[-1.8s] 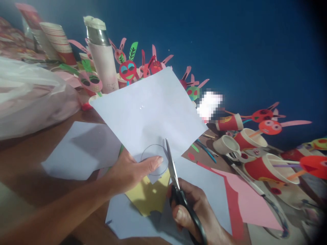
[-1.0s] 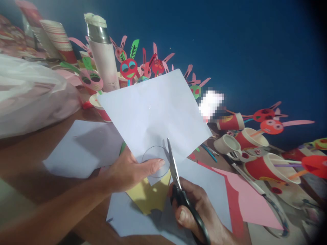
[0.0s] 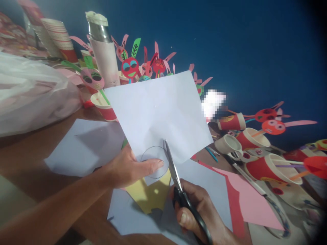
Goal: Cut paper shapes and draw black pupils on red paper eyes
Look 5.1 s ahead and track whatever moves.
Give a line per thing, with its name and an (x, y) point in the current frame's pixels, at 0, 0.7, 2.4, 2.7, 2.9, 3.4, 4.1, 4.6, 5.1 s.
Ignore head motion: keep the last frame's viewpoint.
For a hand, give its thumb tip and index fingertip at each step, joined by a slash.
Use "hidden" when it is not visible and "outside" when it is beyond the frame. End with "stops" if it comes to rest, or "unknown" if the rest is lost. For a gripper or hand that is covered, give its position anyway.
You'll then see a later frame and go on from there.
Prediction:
white paper sheet with a drawn circle: (160, 121) (164, 127) hidden hidden (168, 131) (171, 133) (167, 136) (164, 139) (163, 138)
left hand: (165, 162)/(154, 166) (161, 165)/(162, 161) unknown
right hand: (177, 218)/(173, 206) (175, 221)/(174, 210) (177, 224)/(174, 213) (176, 226)/(172, 212) (174, 226)/(172, 213) (177, 218)/(173, 207) (176, 224)/(172, 206) (177, 223)/(171, 208) (177, 223)/(173, 210)

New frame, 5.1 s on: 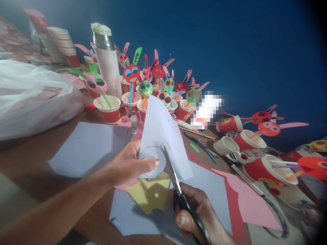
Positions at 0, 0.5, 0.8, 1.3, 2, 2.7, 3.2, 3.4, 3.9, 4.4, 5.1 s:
white paper sheet with a drawn circle: (163, 140) (165, 141) (166, 141) (167, 141) (167, 142) (170, 145) (170, 145) (171, 146) (171, 146) stops
left hand: (161, 163)/(157, 162) (159, 165)/(156, 167) (160, 165)/(155, 167) (158, 168)/(151, 169) (156, 166)/(154, 165) (162, 170)/(160, 172) (167, 173)/(162, 176) (167, 173)/(161, 174) (164, 174)/(161, 176) (162, 175)/(159, 176) (161, 170)/(160, 170)
right hand: (177, 220)/(174, 210) (176, 227)/(170, 209) (177, 221)/(172, 211) (177, 222)/(174, 213) (184, 213)/(179, 213) (183, 218)/(177, 212) (181, 218)/(175, 210) (180, 217)/(174, 210) (181, 221)/(174, 212) (180, 219)/(175, 214) (179, 223)/(176, 214)

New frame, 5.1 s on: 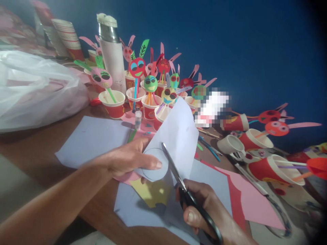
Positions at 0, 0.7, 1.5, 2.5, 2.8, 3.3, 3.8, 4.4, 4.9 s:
black-handled scissors: (184, 189) (189, 184) (184, 186) stops
white paper sheet with a drawn circle: (178, 144) (187, 140) (183, 142) (181, 146) (179, 146) (180, 151) (180, 153) (179, 156) (179, 157)
left hand: (167, 165)/(165, 165) (175, 159)/(169, 150) (170, 148)/(163, 160) (165, 148)/(159, 149) (166, 149)/(159, 146) (164, 151)/(158, 147) unknown
right hand: (184, 216)/(180, 209) (191, 211)/(179, 199) (183, 213)/(175, 202) (182, 207)/(176, 202) (181, 209)/(175, 200) (182, 208)/(176, 201) (181, 208)/(176, 201) (180, 211)/(175, 202) (180, 207)/(175, 202)

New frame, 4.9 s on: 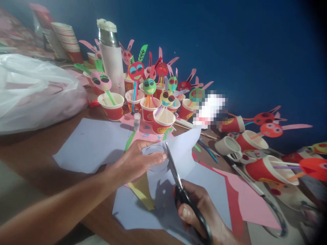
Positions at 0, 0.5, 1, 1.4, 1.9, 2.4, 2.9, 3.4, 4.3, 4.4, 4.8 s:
left hand: (167, 154)/(163, 155) (166, 154)/(163, 157) (170, 158)/(167, 152) (169, 159)/(166, 154) (167, 158)/(159, 149) (167, 153)/(162, 157) (166, 157)/(165, 161) (166, 159)/(164, 163) (174, 155)/(160, 166) (171, 153)/(161, 166) (167, 155)/(161, 164)

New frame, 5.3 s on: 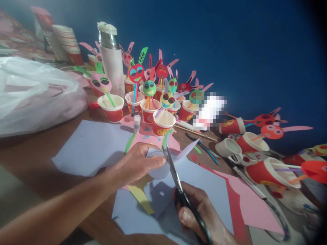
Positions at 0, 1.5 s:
white paper sheet with a drawn circle: (180, 167) (172, 170)
left hand: (166, 159)/(160, 167) (172, 160)/(169, 157)

